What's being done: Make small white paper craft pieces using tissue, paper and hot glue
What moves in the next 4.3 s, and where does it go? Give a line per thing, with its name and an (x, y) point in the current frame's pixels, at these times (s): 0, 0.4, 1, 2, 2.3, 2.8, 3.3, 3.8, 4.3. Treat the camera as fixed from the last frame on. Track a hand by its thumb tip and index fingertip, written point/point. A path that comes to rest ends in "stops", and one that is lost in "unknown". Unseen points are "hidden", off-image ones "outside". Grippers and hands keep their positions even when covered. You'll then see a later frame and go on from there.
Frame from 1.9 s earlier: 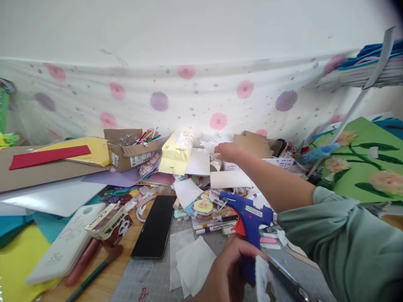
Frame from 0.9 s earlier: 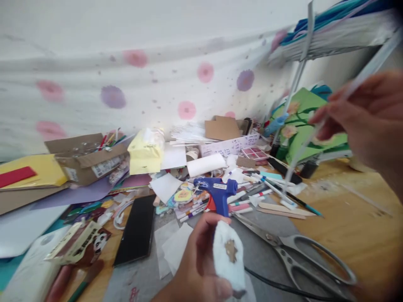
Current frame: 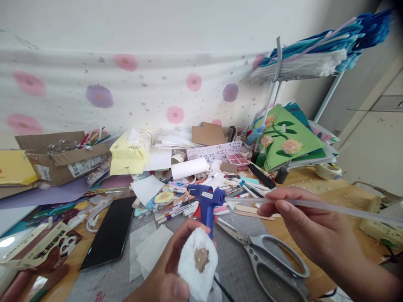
blue hot glue gun: (208, 200) (204, 202) (199, 204) (245, 220) (259, 225) (260, 225) (262, 228) (261, 230) (242, 223)
long translucent glue stick: (327, 208) (310, 203) (294, 206) (311, 222) (317, 228) (317, 232) (321, 237) (319, 238) (311, 227)
white tissue-wrapped cardboard piece: (198, 263) (206, 273) (208, 269) (196, 223) stops
left hand: (185, 296)/(202, 229) outside/(213, 244) outside/(214, 241) (200, 244)/(194, 202) (203, 247)/(196, 203) stops
right hand: (278, 206)/(270, 199) (263, 203)/(259, 202) (244, 203)/(233, 198) unknown

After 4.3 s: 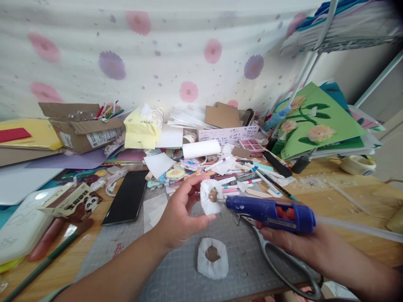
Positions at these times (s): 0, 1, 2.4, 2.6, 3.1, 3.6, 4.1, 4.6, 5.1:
blue hot glue gun: (260, 201) (221, 183) (234, 184) (275, 179) (278, 200) (278, 209) (282, 213) (283, 222) (282, 221)
long translucent glue stick: (349, 211) (333, 188) (348, 223) (368, 204) (360, 211) (357, 223) (359, 229) (361, 242) (359, 241)
white tissue-wrapped cardboard piece: (212, 196) (235, 247) (237, 253) (210, 198) (210, 194) stops
left hand: (216, 217)/(209, 180) (222, 279)/(236, 213) (228, 292)/(240, 220) (213, 219)/(210, 183) (214, 212)/(205, 176) stops

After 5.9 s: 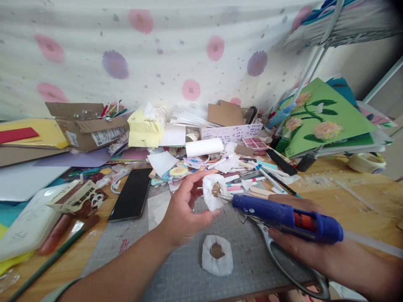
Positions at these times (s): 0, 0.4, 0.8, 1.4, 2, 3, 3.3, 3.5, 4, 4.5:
blue hot glue gun: (291, 220) (286, 221) (287, 223) (290, 218) (296, 222) (296, 219) (293, 218) (298, 220) (298, 219) (300, 217)
long translucent glue stick: (374, 244) (370, 245) (371, 245) (372, 245) (375, 245) (380, 246) (376, 245) (380, 245) (382, 243) (385, 241)
white tissue-wrapped cardboard piece: (215, 191) (217, 194) (218, 195) (218, 196) (217, 193) (221, 198) (222, 200) (222, 201) (223, 202) (225, 203)
left hand: (220, 211)/(213, 174) (221, 214)/(213, 176) (222, 215)/(214, 176) (223, 217)/(215, 178) (221, 214)/(212, 176) (224, 221)/(218, 180) (225, 222)/(219, 181) (225, 223)/(220, 182) (225, 226)/(222, 184) (226, 228)/(224, 185)
right hand: (271, 228)/(275, 235) (267, 229)/(281, 236) (269, 234)/(275, 237) (268, 229)/(281, 236) (273, 229)/(284, 238) (274, 225)/(276, 233) (273, 227)/(274, 235) (277, 226)/(279, 236) (278, 225)/(290, 239) (280, 224)/(298, 238)

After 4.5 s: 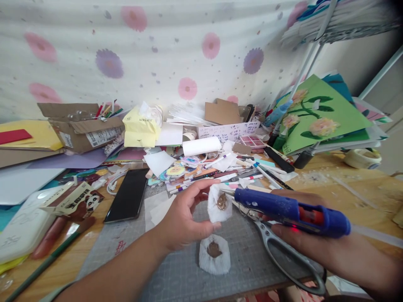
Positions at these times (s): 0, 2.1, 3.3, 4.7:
blue hot glue gun: (295, 214) (291, 214) (210, 176) hidden
long translucent glue stick: (378, 237) (379, 237) (350, 162) hidden
white tissue-wrapped cardboard piece: (220, 202) (215, 195) (230, 234) (213, 191)
left hand: (221, 227)/(219, 184) (218, 217)/(213, 179) (227, 275)/(232, 205) (217, 210)/(210, 172)
right hand: (274, 222)/(292, 235) (274, 223)/(264, 213) (263, 178)/(257, 160) unknown

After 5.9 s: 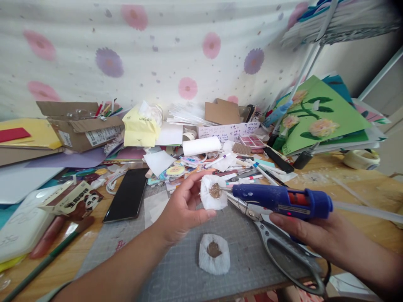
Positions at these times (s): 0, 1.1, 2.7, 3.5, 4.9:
blue hot glue gun: (286, 202) (289, 206) (324, 209) stops
long translucent glue stick: (368, 212) (372, 221) (360, 298) stops
white tissue-wrapped cardboard piece: (214, 192) (215, 193) (203, 179) (209, 188) (216, 202)
white tissue-wrapped cardboard piece: (214, 253) (214, 253) (214, 253) (214, 255) (241, 208)
left hand: (217, 214)/(211, 174) (218, 215)/(211, 174) (207, 193)/(200, 165) (211, 210)/(207, 170) (224, 221)/(220, 186)
right hand: (271, 218)/(256, 203) (272, 220)/(257, 204) (381, 256)/(396, 263) (224, 280)/(212, 245) (253, 210)/(261, 210)

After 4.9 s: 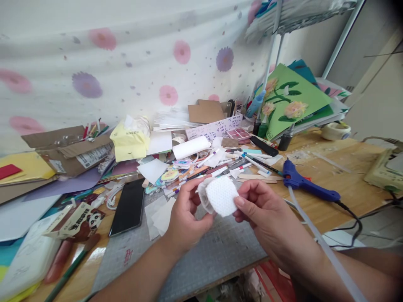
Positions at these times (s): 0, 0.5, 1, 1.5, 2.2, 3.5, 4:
white tissue-wrapped cardboard piece: (205, 195) (203, 199) (203, 200) (212, 206) (217, 210) (214, 210) (205, 201)
white tissue-wrapped cardboard piece: (223, 195) (215, 195) (214, 198) (219, 202) (219, 206) (216, 207) (205, 197)
left hand: (216, 211)/(206, 181) (213, 213)/(204, 181) (216, 216)/(205, 183) (218, 220)/(209, 187) (215, 206)/(214, 202) (215, 203)/(213, 203) (212, 195)/(209, 187)
right hand: (234, 195)/(242, 194) (222, 196)/(232, 199) (225, 203)/(230, 202) (224, 205)/(234, 196) (220, 209)/(226, 210) (222, 217)/(224, 215) (253, 233)/(239, 213)

